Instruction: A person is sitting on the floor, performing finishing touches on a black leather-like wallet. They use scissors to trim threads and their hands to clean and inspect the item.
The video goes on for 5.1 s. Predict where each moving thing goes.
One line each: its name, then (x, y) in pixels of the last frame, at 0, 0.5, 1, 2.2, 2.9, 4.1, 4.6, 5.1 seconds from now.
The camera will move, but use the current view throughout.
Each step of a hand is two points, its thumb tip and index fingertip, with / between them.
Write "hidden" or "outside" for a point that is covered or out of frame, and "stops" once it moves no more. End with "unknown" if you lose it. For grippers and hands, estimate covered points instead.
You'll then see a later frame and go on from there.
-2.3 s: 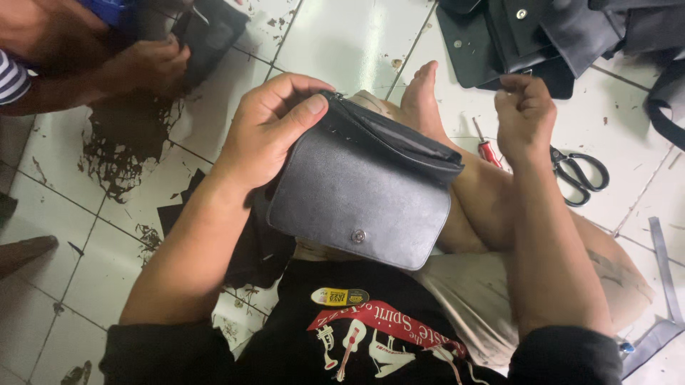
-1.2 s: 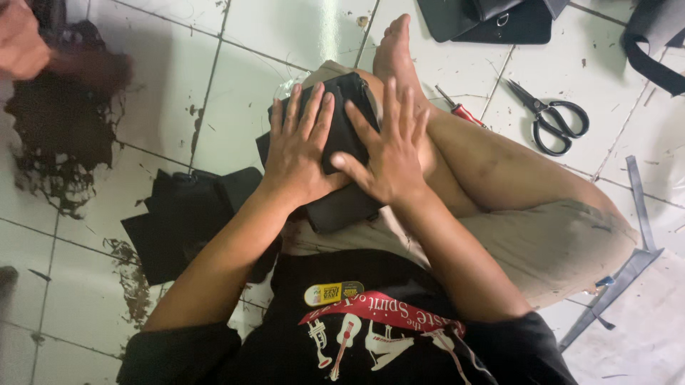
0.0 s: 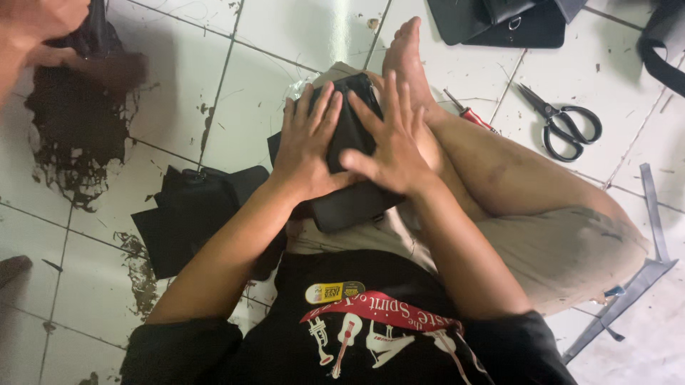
right hand: (335, 165)/(349, 94) (332, 158)/(346, 88) (345, 187)/(356, 114) (338, 194)/(356, 121) (328, 176)/(349, 95) (321, 171)/(353, 88) (339, 173)/(354, 104) (333, 181)/(353, 106)

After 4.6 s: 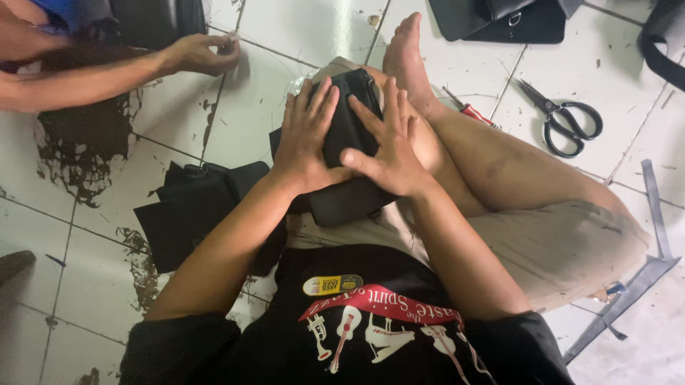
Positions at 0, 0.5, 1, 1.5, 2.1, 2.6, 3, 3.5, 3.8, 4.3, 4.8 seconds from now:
left hand: (364, 170)/(337, 89) (365, 173)/(336, 90) (362, 169)/(335, 92) (364, 172)/(335, 90) (360, 150)/(347, 84) (337, 67)/(331, 80) (345, 90)/(335, 82) (358, 91)/(337, 80) (342, 66)/(331, 80) (340, 66)/(330, 81) (338, 66)/(325, 79)
right hand: (339, 165)/(354, 98) (333, 173)/(353, 100) (327, 164)/(349, 86) (372, 62)/(391, 23) (369, 198)/(369, 168) (366, 191)/(371, 167) (366, 189)/(371, 166) (366, 189)/(372, 165) (353, 190)/(360, 150) (337, 182)/(366, 108) (349, 235)/(367, 172)

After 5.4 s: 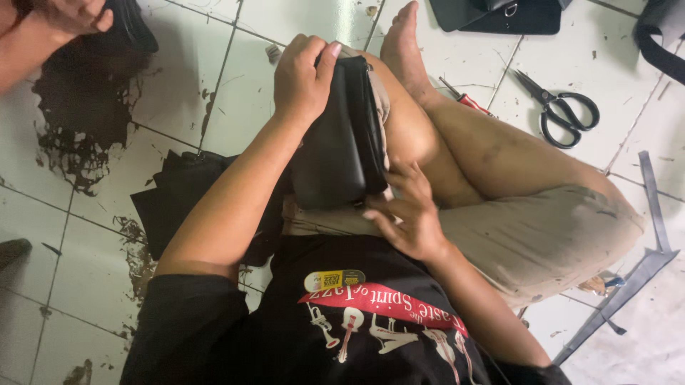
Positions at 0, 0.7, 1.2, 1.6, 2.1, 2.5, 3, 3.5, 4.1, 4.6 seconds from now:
black leather wallet: (336, 134) (332, 143) (331, 141) (331, 141) (331, 141) (333, 141) (332, 143) (332, 142) (329, 145) (332, 148)
left hand: (334, 45)/(323, 62) (341, 109)/(338, 65) (340, 110)/(334, 63) (341, 109)/(332, 60) (341, 113)/(334, 62) (343, 112)/(334, 61) (344, 115)/(328, 62) (345, 116)/(330, 61) (343, 118)/(333, 65) (342, 74)/(330, 78)
right hand: (369, 214)/(369, 202) (341, 136)/(346, 97) (335, 131)/(344, 89) (333, 137)/(343, 90) (334, 147)/(346, 97) (326, 137)/(341, 89) (314, 126)/(333, 71) (310, 130)/(333, 67) (332, 171)/(349, 112) (367, 171)/(378, 146)

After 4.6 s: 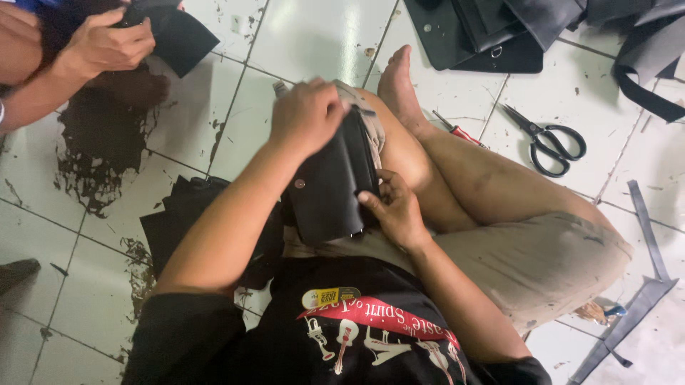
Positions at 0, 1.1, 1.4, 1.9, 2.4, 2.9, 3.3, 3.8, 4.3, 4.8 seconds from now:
black leather wallet: (333, 174) (330, 179) (329, 176) (352, 161) (352, 165) (350, 166) (351, 125) (331, 143) stops
left hand: (343, 108)/(332, 111) (358, 121)/(345, 110) (257, 58)/(254, 30) (366, 197)/(355, 127) (320, 149)/(309, 146) (296, 164)/(287, 157) (275, 154)/(262, 146) (277, 190)/(278, 183) (246, 161)/(251, 155) (366, 177)/(347, 92)
right hand: (366, 196)/(377, 173) (368, 189)/(370, 183) (379, 181)/(376, 183) (467, 162)/(462, 150) (397, 149)/(427, 118) (417, 139)/(413, 147) (447, 133)/(449, 116) (432, 147)/(420, 133) (419, 153)/(419, 132) (351, 178)/(362, 138)

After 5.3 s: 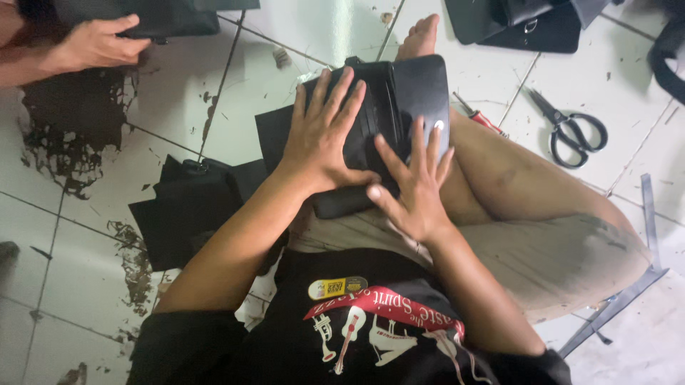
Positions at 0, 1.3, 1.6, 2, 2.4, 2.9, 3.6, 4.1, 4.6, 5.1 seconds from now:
black leather wallet: (355, 137) (356, 133) (358, 132) (356, 128) (358, 129) (358, 131) (356, 131) (354, 132) (353, 132) (325, 118)
left hand: (382, 180)/(363, 84) (380, 177)/(355, 79) (379, 178)/(356, 80) (375, 171)/(350, 78) (378, 181)/(352, 78) (380, 172)/(354, 81) (374, 179)/(352, 80) (375, 192)/(352, 78) (375, 166)/(365, 83) (335, 83)/(325, 63)
right hand: (369, 190)/(379, 140) (363, 176)/(386, 117) (379, 213)/(382, 171) (347, 147)/(365, 87) (353, 149)/(378, 86) (357, 167)/(377, 125) (355, 179)/(378, 108) (379, 191)/(388, 175) (378, 223)/(386, 205) (606, 211)/(592, 219)

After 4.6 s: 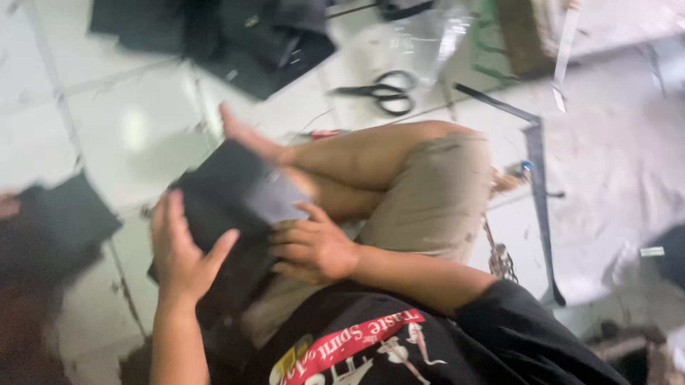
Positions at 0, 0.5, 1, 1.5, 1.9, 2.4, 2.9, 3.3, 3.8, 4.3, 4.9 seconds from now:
black leather wallet: (230, 219) (214, 223) (216, 226) (218, 229) stops
black scissors: (378, 93) (378, 93) (378, 93) (378, 93) (378, 93) (376, 103) (363, 102) (311, 161) (302, 172) (312, 168) (314, 172)
small brown rubber piece: hidden hidden hidden hidden (355, 100) (256, 133) (225, 136) (243, 135) (259, 147) (272, 145) (269, 148)
left hand: (235, 236)/(174, 192) (173, 203)/(157, 195) unknown
right hand: (275, 273)/(270, 255) (416, 136)/(416, 146) outside outside (356, 116)/(357, 96) (396, 114)/(394, 97) (376, 114)/(379, 100) (307, 170)/(312, 175) (298, 192)/(290, 176) (310, 188)/(305, 176) (308, 192)/(323, 182)

